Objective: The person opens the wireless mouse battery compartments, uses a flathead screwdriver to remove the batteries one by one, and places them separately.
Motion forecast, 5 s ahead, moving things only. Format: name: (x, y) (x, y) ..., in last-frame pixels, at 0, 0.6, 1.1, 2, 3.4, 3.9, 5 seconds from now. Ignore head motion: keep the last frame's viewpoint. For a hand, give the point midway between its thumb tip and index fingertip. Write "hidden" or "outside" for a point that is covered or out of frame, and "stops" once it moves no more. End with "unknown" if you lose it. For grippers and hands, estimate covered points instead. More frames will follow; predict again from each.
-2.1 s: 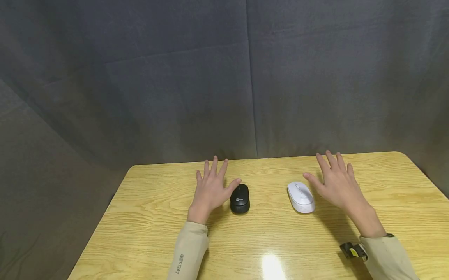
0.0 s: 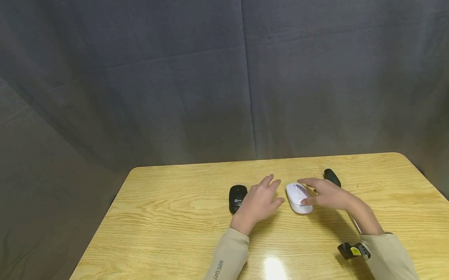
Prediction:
left hand: (279, 186) (282, 190) (284, 193) stops
right hand: (296, 189) (295, 194) (294, 196) stops

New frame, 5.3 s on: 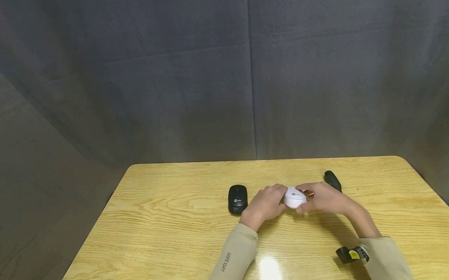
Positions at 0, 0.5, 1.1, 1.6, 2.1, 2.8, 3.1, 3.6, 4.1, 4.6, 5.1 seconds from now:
white wireless mouse: (295, 198) (292, 192) (290, 185) (290, 185) (291, 187) (293, 189) (292, 189) (293, 192) (292, 191) stops
white battery cover: hidden (294, 182) (292, 173) (293, 173) (293, 174) (296, 169) (295, 170) (308, 163) (309, 165) (305, 176) (306, 190)
left hand: (285, 194) (284, 190) (284, 180) (283, 173) (284, 174) (285, 177) (285, 177) (287, 179) (286, 177) stops
right hand: (291, 196) (291, 183) (290, 174) (290, 175) (290, 175) (292, 175) (292, 174) (302, 167) (305, 165) (303, 173) (300, 186)

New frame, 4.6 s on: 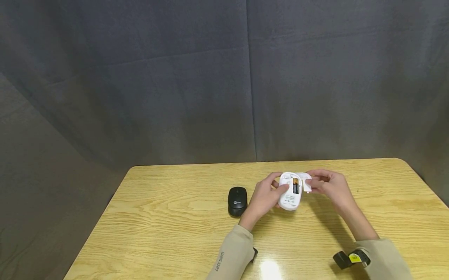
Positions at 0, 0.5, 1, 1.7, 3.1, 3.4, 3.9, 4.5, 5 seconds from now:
white battery cover: (305, 178) (306, 192) (307, 198) stops
green-handled flathead screwdriver: (336, 189) (336, 189) (336, 189) (336, 189) (336, 189) (342, 200) (344, 199) (353, 174) hidden
right hand: (303, 175) (300, 188) (303, 194) (304, 193) (335, 182) (333, 190) (332, 195) (334, 169) (336, 157)

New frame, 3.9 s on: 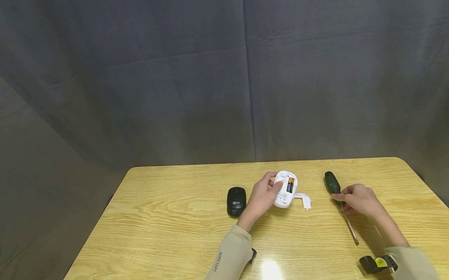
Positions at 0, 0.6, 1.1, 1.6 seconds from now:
green-handled flathead screwdriver: (339, 198) (342, 173) (345, 158) (336, 154)
right hand: (331, 195) (333, 169) (334, 156) (323, 149)

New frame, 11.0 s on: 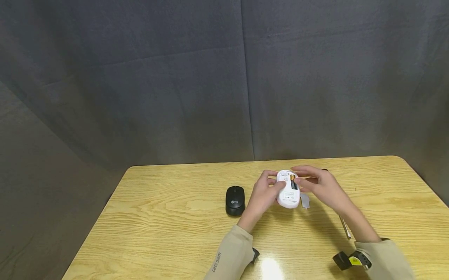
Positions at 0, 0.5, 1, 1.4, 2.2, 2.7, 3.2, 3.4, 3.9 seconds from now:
white wireless mouse: (288, 189) (287, 188) (288, 188) (288, 189) (287, 189) (283, 188) (283, 188) (283, 186) (278, 184)
left hand: (280, 176) (280, 175) (280, 176) (280, 177) (279, 175) (276, 174) (276, 174) (276, 173) (273, 170)

